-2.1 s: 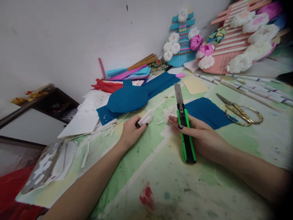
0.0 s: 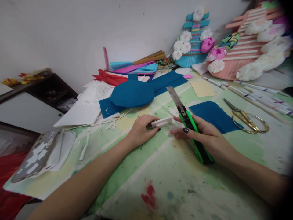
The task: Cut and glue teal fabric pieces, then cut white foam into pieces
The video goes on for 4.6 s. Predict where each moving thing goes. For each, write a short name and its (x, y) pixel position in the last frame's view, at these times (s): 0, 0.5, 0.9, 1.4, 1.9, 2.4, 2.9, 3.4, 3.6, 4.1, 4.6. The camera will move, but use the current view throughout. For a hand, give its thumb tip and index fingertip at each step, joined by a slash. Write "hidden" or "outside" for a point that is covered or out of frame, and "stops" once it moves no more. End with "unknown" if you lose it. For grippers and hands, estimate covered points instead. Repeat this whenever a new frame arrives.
green and black utility knife: (190, 125) (190, 126) (190, 125) (190, 126) (190, 126) (192, 126) (183, 130) stops
small white foam block: (162, 122) (162, 122) (162, 122) (161, 123) (161, 123) (161, 123) (155, 120) stops
left hand: (157, 127)/(161, 122) (159, 127)/(160, 122) (157, 126)/(160, 123) (157, 127)/(159, 125) (156, 127)/(159, 125) (157, 127)/(159, 125) (153, 124)/(157, 115) (153, 125)/(158, 118) stops
right hand: (183, 128)/(176, 117) (183, 127)/(176, 117) (183, 127)/(177, 118) (182, 128)/(176, 118) (181, 127)/(179, 122) (183, 128)/(182, 126) (186, 139)/(175, 118) (187, 140)/(174, 121) stops

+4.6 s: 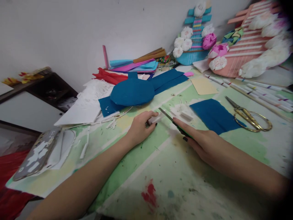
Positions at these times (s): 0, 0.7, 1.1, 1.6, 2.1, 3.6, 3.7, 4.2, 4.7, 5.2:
green and black utility knife: (182, 130) (180, 128) (179, 127) (177, 127) (177, 126) (178, 128) (178, 128) (176, 126) stops
right hand: (188, 138)/(174, 119) (186, 138)/(174, 119) (186, 138)/(172, 117) (183, 136)/(170, 116) (181, 136)/(169, 116) (183, 136)/(171, 118) (183, 136)/(170, 117) (181, 136)/(169, 115) (185, 139)/(170, 116) (184, 136)/(169, 115)

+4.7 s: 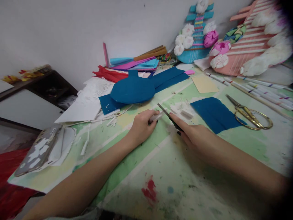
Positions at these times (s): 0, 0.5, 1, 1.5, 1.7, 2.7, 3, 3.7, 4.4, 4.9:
green and black utility knife: (177, 125) (177, 124) (177, 125) (176, 123) (176, 123) (177, 122) (178, 123) (172, 118) (175, 120) (177, 123)
right hand: (185, 137)/(171, 114) (184, 134)/(170, 113) (184, 134)/(170, 114) (184, 133)/(169, 113) (181, 130)/(168, 112) (178, 128)/(177, 124) (179, 128)/(182, 131) (174, 124)/(176, 127) (176, 126)/(179, 129) (177, 130)/(181, 132)

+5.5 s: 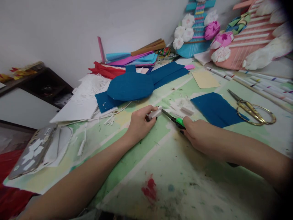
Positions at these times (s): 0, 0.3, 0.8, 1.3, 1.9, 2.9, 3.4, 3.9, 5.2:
green and black utility knife: (181, 123) (183, 125) (199, 122) (199, 118) (194, 121) (189, 120) (180, 128) (177, 129) (173, 127)
small white foam block: (155, 113) (155, 113) (154, 112) (173, 128) (174, 128) (169, 123) (153, 116) stops
left hand: (153, 118)/(157, 111) (153, 118)/(158, 112) (155, 118)/(156, 109) (175, 136)/(175, 123) (171, 130)/(170, 118) (173, 128)/(168, 129) (156, 120)/(153, 123) stops
right hand: (183, 131)/(185, 133) (186, 134)/(187, 135) (197, 128)/(203, 135) (182, 129)/(187, 118) (179, 131)/(179, 119) (175, 127)/(178, 121) (177, 133)/(178, 135) (175, 136)/(177, 138) (172, 135)/(176, 138)

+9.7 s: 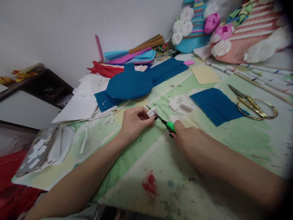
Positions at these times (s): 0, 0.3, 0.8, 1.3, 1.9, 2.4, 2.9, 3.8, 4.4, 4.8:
green and black utility knife: (172, 127) (172, 128) (173, 129) (173, 129) (172, 127) (170, 125) (167, 123) (170, 126) (172, 129) (173, 130)
right hand: (173, 134)/(176, 138) (174, 135)/(176, 138) (175, 135)/(178, 138) (176, 137)/(178, 139) (177, 138)/(177, 138) (178, 135)/(176, 136) (174, 132)/(172, 132) (174, 133)/(175, 135) (176, 135)/(178, 140) (176, 138)/(179, 140)

